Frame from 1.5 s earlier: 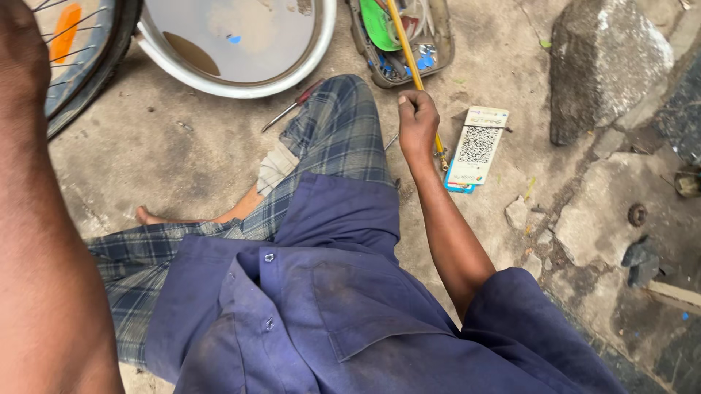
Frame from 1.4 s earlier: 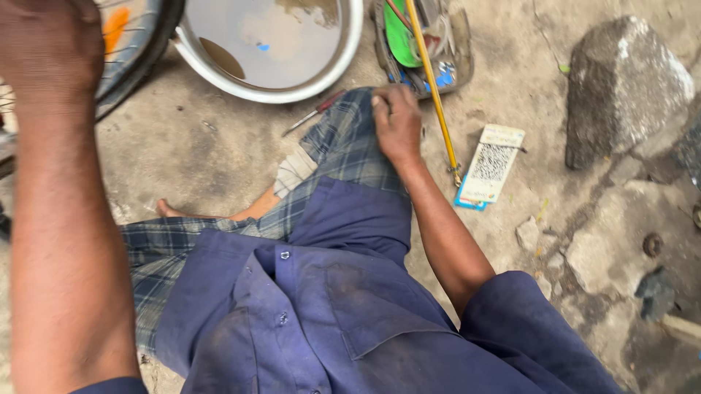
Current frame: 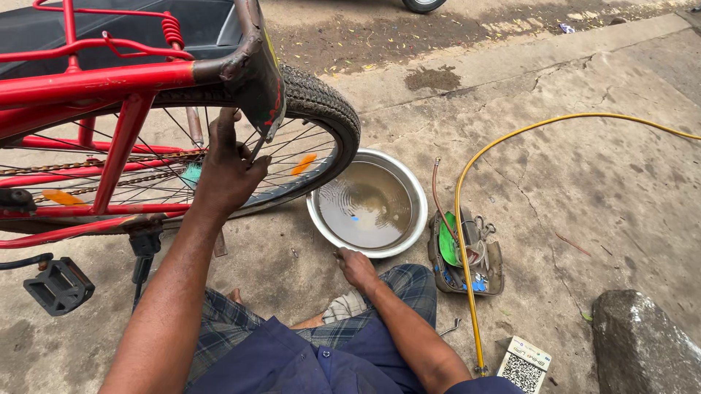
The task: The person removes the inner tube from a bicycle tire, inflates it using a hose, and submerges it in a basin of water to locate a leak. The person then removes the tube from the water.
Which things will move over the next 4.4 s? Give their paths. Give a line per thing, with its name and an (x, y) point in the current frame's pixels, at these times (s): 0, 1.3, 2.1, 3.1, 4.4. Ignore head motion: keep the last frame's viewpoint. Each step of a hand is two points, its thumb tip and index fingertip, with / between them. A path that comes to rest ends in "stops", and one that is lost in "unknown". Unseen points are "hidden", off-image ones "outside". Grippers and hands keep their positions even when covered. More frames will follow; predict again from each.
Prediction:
red-handled screwdriver: hidden hidden (380, 135) (318, 165) (379, 145)
brown-handled tire lever: (256, 150) (260, 154) (283, 186) hidden hidden
left hand: (267, 164)/(237, 104) (267, 167)/(256, 127) (307, 148)/(292, 119) (287, 132)/(287, 126) (298, 124)/(291, 133)
right hand: (336, 260)/(338, 255) (376, 227)/(375, 220) (382, 138)/(375, 135) (295, 179)/(297, 170) (386, 147)/(384, 143)

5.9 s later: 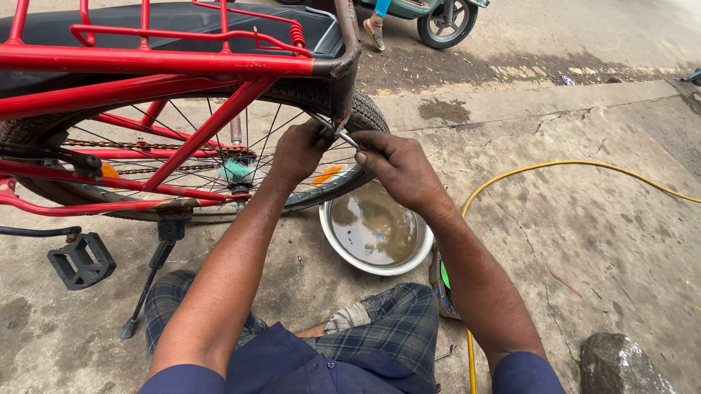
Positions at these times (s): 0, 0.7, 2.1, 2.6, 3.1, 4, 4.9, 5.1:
red bicycle: (186, 137) (186, 137) (186, 137) (186, 125) (184, 131) (170, 144) (176, 145) (178, 153)
red-handled screwdriver: (357, 146) (300, 154) (328, 300) stops
left hand: (331, 135)/(326, 130) (328, 136)/(323, 137) (317, 228)/(315, 214) (360, 125)/(347, 114) (348, 145)/(347, 140) (374, 156)/(361, 129) (325, 174)/(329, 168) (329, 167)/(327, 173)
right hand: (360, 155)/(355, 135) (296, 177)/(305, 153) (353, 251)/(358, 246) (244, 77)/outside (232, 112)/(287, 61) (217, 126)/(276, 61) (220, 129)/(281, 71) (220, 123)/(284, 66)

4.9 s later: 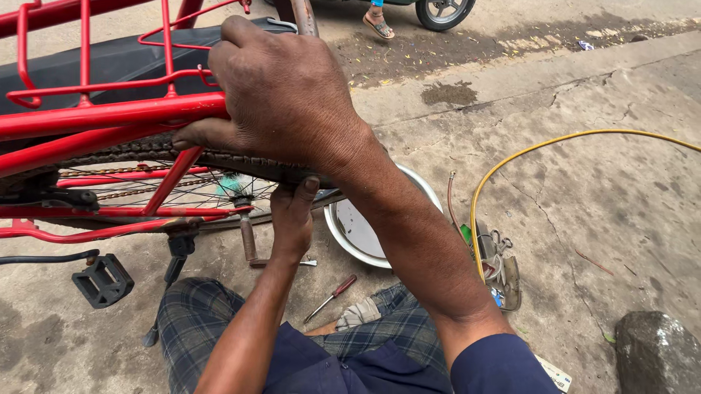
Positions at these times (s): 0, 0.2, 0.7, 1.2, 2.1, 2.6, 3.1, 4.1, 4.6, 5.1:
red bicycle: (170, 159) (175, 165) (180, 152) (171, 158) (169, 165) (163, 176) (177, 164) (178, 158) (165, 150) (185, 156)
round metal basin: (372, 222) (372, 222) (372, 222) (372, 222) (372, 222) (372, 222) (372, 222) (394, 193) stops
left hand: (311, 175)/(317, 167) (320, 166)/(321, 172) (363, 190)/(356, 178) (380, 169)/(370, 150) (344, 194)/(328, 168) (374, 181)/(369, 172) (368, 174)/(364, 173) (367, 168)/(363, 165) (374, 176)/(367, 168) (360, 168)/(358, 156)
right hand: (182, 147)/(238, 81) (181, 140)/(240, 75) (172, 138)/(228, 72) (163, 155)/(225, 92) (177, 134)/(229, 59) unknown

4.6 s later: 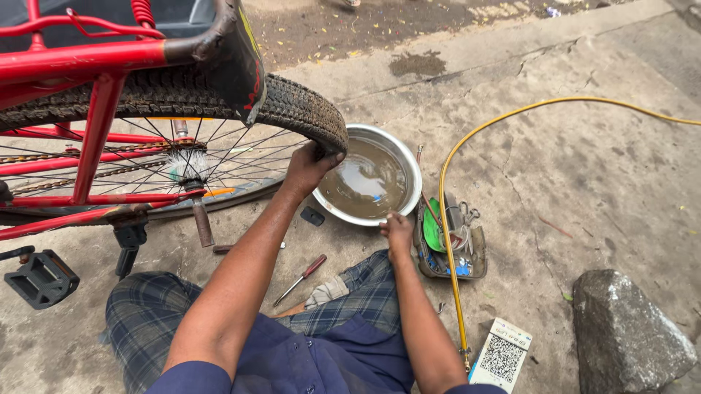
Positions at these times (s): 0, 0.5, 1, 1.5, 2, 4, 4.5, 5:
red bicycle: (109, 131) (136, 134) (150, 129) (126, 151) (117, 165) (95, 184) (79, 161) (73, 167)
left hand: (340, 154)/(334, 146) (325, 145)/(323, 133) (335, 149)/(330, 133) (335, 145)/(332, 141) (339, 160)/(333, 155) (303, 139)/(304, 132) (342, 175)/(339, 162) (353, 169)/(337, 144)
right hand: (389, 214)/(389, 210) (361, 234)/(364, 231) (354, 236)/(357, 234) stops

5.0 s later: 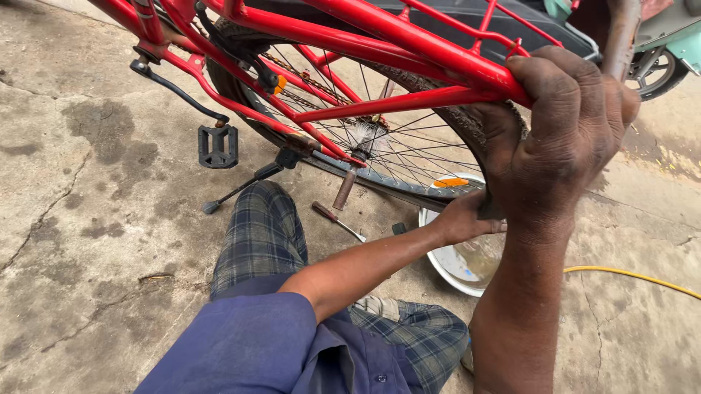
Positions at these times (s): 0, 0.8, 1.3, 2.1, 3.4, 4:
red bicycle: (334, 93) (371, 94) (380, 99) (440, 110) hidden hidden
black inner tube: hidden hidden hidden (369, 223) (291, 316) (376, 286)
left hand: (506, 228)/(500, 197) (491, 221)/(498, 203) (482, 201)/(489, 184) (379, 212)/(383, 220) (309, 325)/(292, 321) (383, 306)/(378, 288)
right hand: (482, 113)/(518, 77) (475, 105)/(528, 65) (488, 104)/(537, 68) (476, 115)/(524, 73) unknown

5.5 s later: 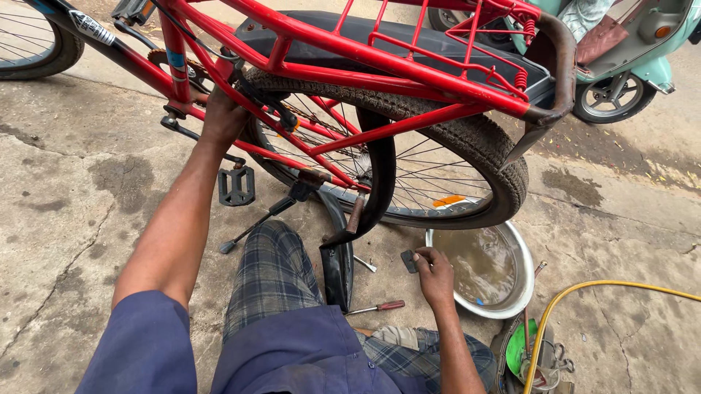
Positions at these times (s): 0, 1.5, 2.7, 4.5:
red bicycle: (329, 120) (343, 116) (294, 113) (325, 103)
black inner tube: (345, 239) (345, 239) (345, 239) (375, 273)
left hand: (257, 101)/(248, 76) (228, 65)/(229, 58) (240, 117)/(228, 93) (334, 56)/(328, 31)
right hand: (416, 257)/(419, 252) (245, 143)/(260, 86) (280, 226)/(284, 191) (434, 198)/(432, 198)

